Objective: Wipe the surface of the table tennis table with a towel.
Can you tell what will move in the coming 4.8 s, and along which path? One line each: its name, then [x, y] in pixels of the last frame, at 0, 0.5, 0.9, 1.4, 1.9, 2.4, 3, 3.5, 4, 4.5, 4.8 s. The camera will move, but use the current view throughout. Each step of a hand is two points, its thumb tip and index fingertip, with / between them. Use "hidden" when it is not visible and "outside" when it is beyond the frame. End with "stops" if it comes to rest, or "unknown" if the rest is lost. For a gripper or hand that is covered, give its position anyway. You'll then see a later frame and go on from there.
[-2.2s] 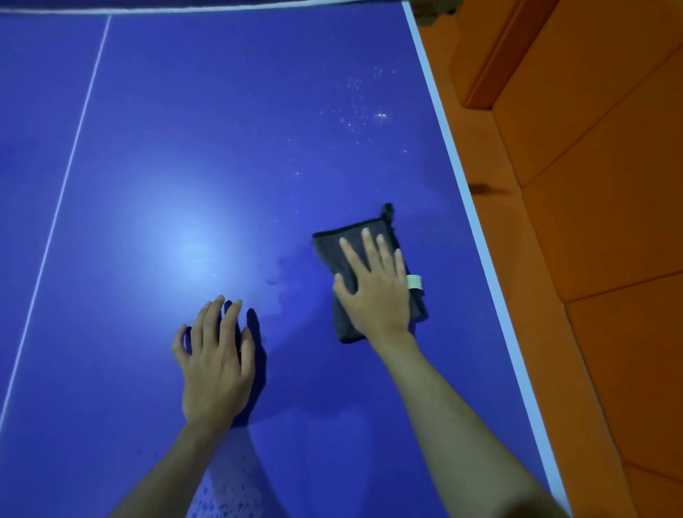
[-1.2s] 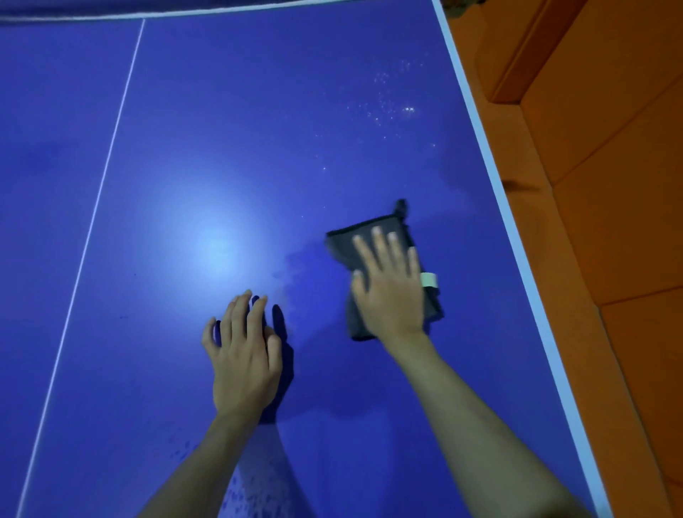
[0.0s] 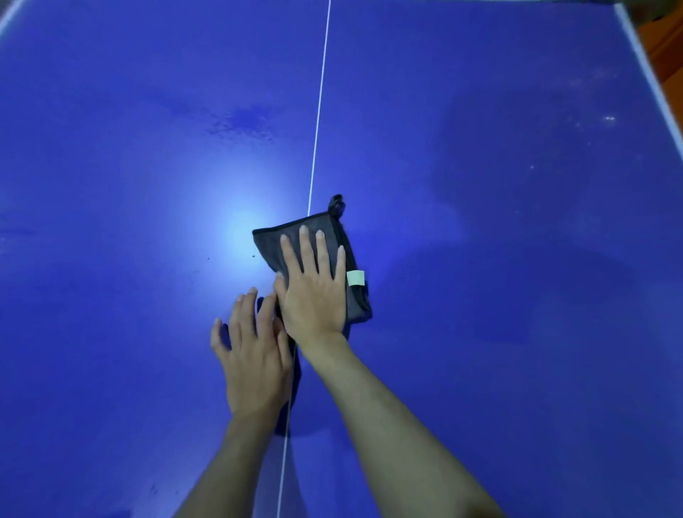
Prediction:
dark grey folded towel: [317, 272] [495, 293] [348, 331] [471, 357] [399, 409] [461, 447] [412, 499] outside outside outside outside
left hand: [271, 328]/[264, 302] [274, 323]/[266, 300] [268, 320]/[264, 295] [285, 333]/[284, 301] [267, 474]/[272, 432] [267, 472]/[266, 427] [279, 480]/[280, 428] [276, 484]/[276, 433] [277, 480]/[277, 432] outside/[259, 504] outside/[259, 516]
right hand: [283, 273]/[290, 237] [471, 279]/[487, 255] [316, 325]/[328, 285] [449, 346]/[459, 312] [366, 399]/[386, 357] [430, 436]/[446, 392] [374, 491]/[396, 442] outside/[496, 497] outside outside outside

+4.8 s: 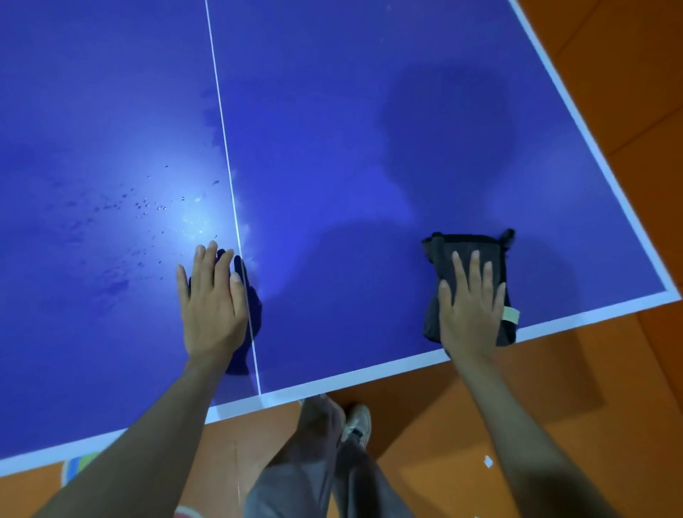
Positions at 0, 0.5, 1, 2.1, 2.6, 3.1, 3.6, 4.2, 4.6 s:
dark grey folded towel: [470, 288] [292, 354] [503, 296] [290, 292] [271, 155] [252, 95] [294, 196] [348, 353] [334, 250]
left hand: [227, 276]/[226, 254] [213, 279]/[210, 261] [220, 280]/[218, 261] [202, 233]/[199, 218] [211, 235]/[206, 215] [215, 233]/[207, 215] [209, 230]/[206, 216] [232, 212]/[222, 200] [239, 205]/[224, 188]
right hand: [448, 283]/[463, 258] [258, 359]/[270, 318] [477, 295]/[501, 263] [257, 293]/[258, 255] [244, 152]/[244, 126] [224, 90]/[225, 71] [267, 197]/[266, 170] [320, 363]/[323, 319] [308, 250]/[311, 213]

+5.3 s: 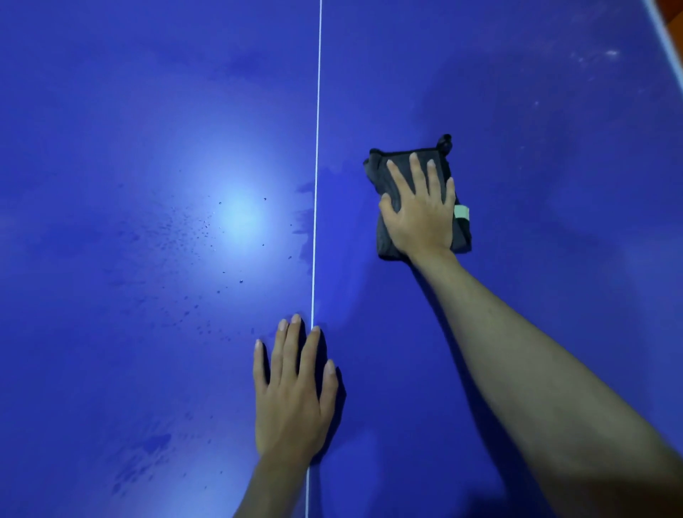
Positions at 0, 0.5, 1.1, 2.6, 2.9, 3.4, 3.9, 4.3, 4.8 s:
dark grey folded towel: [419, 203] [445, 336] outside [510, 343] outside outside [544, 279] [530, 209] [582, 407]
left hand: [324, 362]/[309, 329] [319, 368]/[311, 344] outside/[384, 504] [431, 416]/[432, 384] [453, 508]/[449, 461] outside/[471, 483] [446, 373]/[451, 350] [449, 345]/[454, 324] [511, 472]/[516, 446]
right hand: [391, 197]/[397, 166] [415, 336]/[417, 294] outside [483, 341]/[485, 298] outside/[538, 465] outside/[556, 495] [511, 265]/[526, 231] [504, 201]/[507, 172] [546, 399]/[558, 357]

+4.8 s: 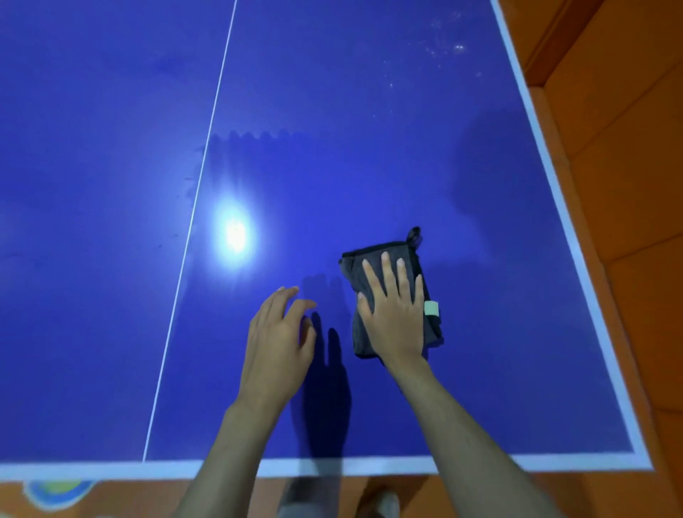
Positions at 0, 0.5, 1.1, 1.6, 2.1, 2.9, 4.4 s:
dark grey folded towel: [392, 299] [415, 443] [418, 235] [419, 151] [438, 256] [478, 384] [503, 333]
left hand: [303, 326]/[310, 309] [322, 399]/[326, 381] [337, 277]/[343, 259] [332, 236]/[337, 219] [358, 301]/[368, 282] [397, 346]/[401, 319] [444, 344]/[448, 321]
right hand: [365, 295]/[374, 262] [385, 441]/[396, 395] [390, 225]/[402, 200] [395, 143]/[402, 123] [412, 250]/[418, 223] [444, 371]/[459, 334] [474, 329]/[482, 295]

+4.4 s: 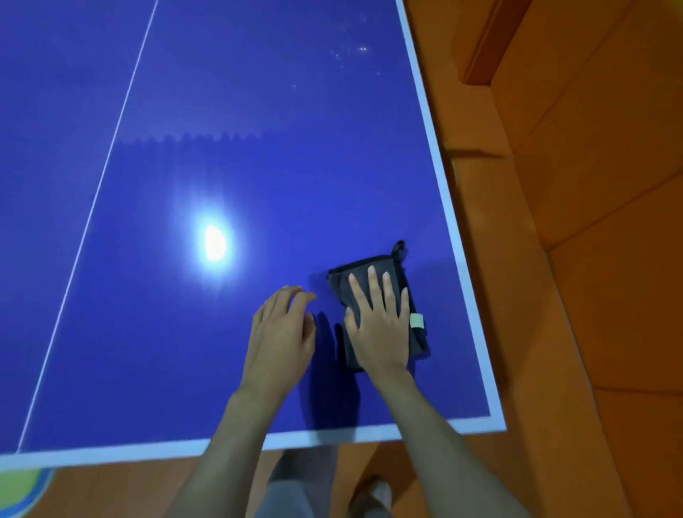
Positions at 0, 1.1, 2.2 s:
dark grey folded towel: [379, 312] [399, 205] [430, 285]
left hand: [304, 322]/[310, 300] [323, 252]/[331, 232] [377, 290]/[385, 267]
right hand: [352, 310]/[360, 277] [375, 199]/[385, 173] [404, 284]/[409, 254]

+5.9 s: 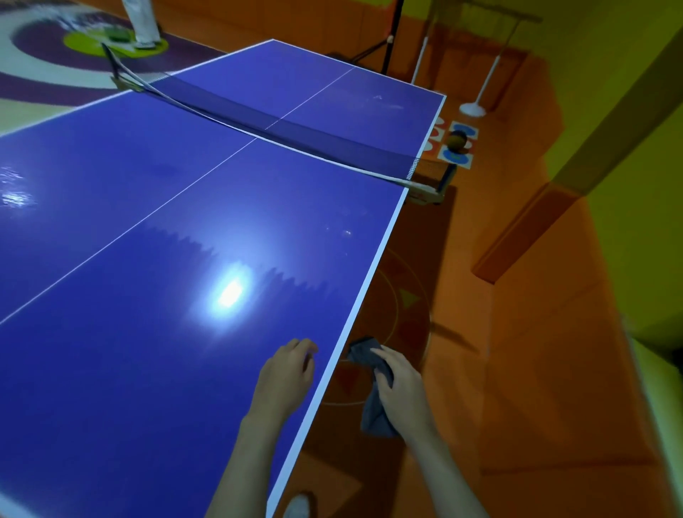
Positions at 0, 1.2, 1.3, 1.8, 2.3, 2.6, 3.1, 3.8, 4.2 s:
dark grey folded towel: [378, 387] [311, 262] [295, 259] [251, 255] [170, 228] [173, 229] [269, 255] [185, 211] [211, 216]
left hand: [308, 353]/[314, 347] [269, 287]/[267, 286] [254, 285]/[253, 286] [220, 285]/[217, 282] [185, 282]/[183, 277] [193, 284]/[190, 278] [222, 266]/[221, 263] [212, 249]/[213, 248] [223, 258]/[224, 250]
right hand: [379, 368]/[374, 347] [308, 255]/[293, 250] [298, 257]/[276, 250] [236, 267]/[222, 253] [152, 234]/[141, 223] [157, 233]/[144, 225] [257, 264]/[245, 248] [169, 216]/[158, 206] [197, 221]/[186, 213]

